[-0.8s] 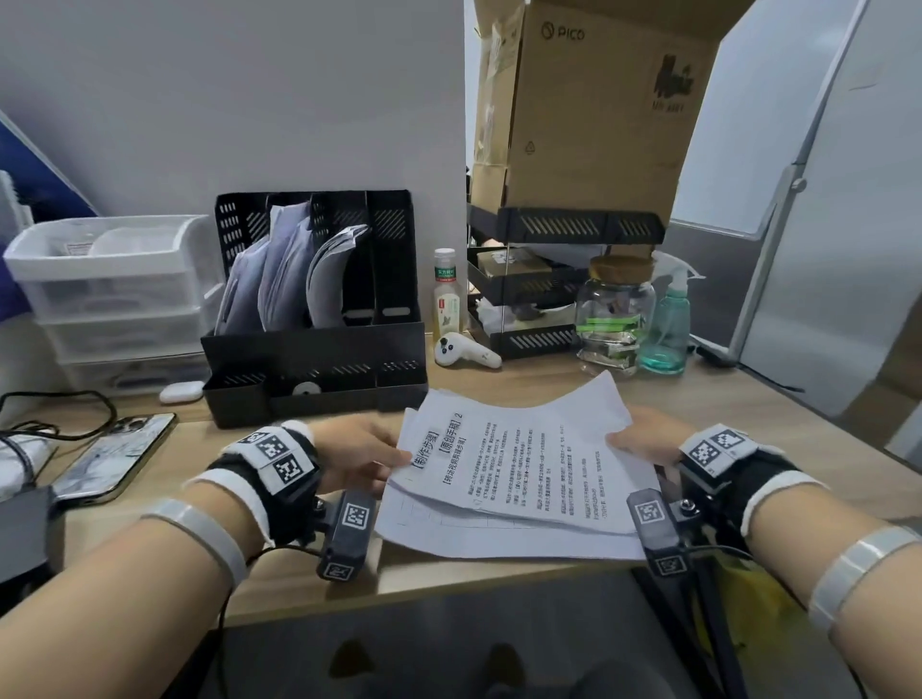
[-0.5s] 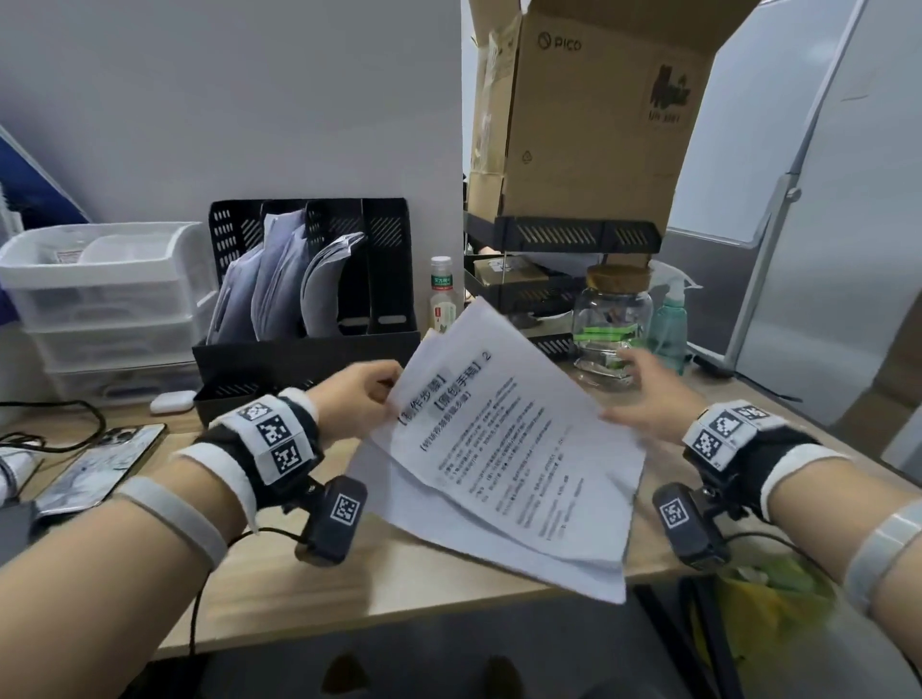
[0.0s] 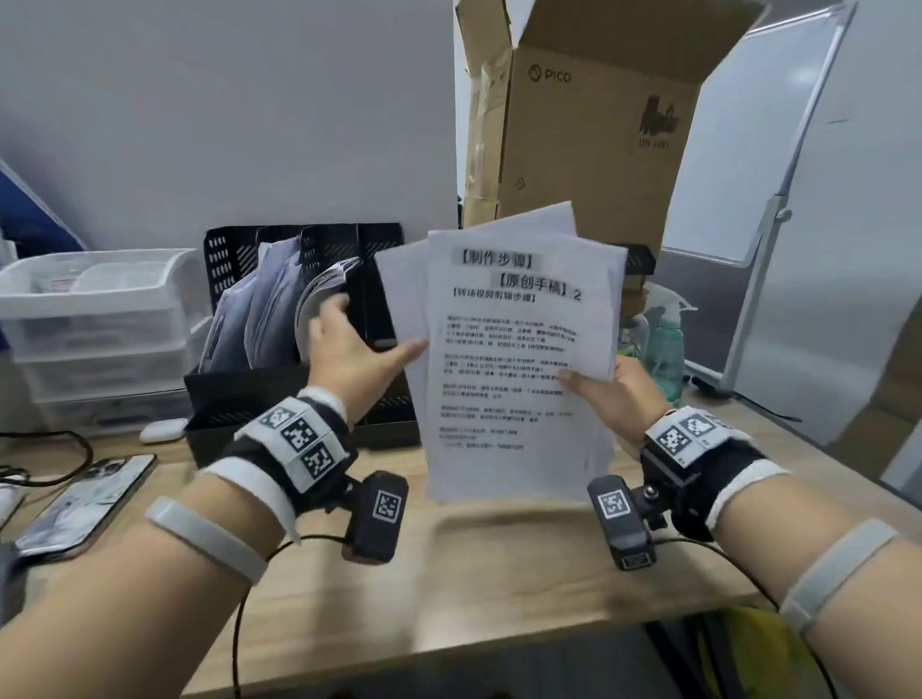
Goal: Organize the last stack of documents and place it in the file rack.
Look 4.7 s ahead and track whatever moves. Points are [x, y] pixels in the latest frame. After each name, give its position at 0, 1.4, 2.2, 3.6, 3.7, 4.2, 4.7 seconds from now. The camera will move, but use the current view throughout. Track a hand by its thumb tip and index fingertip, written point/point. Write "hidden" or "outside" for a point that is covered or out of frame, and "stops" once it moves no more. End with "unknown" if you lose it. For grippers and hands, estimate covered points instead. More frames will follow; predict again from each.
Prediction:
stack of printed white documents: [516, 357] [484, 337] [500, 374] [376, 242] [393, 249] [396, 234] [393, 288]
left hand: [420, 339]/[353, 296] [434, 361]/[428, 362] [454, 383]/[464, 387] [352, 282]/[349, 281] [366, 292]/[365, 285] [401, 317]/[378, 285] [416, 342]/[400, 334]
right hand: [556, 374]/[553, 368] [522, 372]/[510, 359] [526, 405]/[520, 391] [365, 256]/[374, 256] [350, 249]/[362, 264] [396, 247]/[393, 246] [392, 298]/[388, 278]

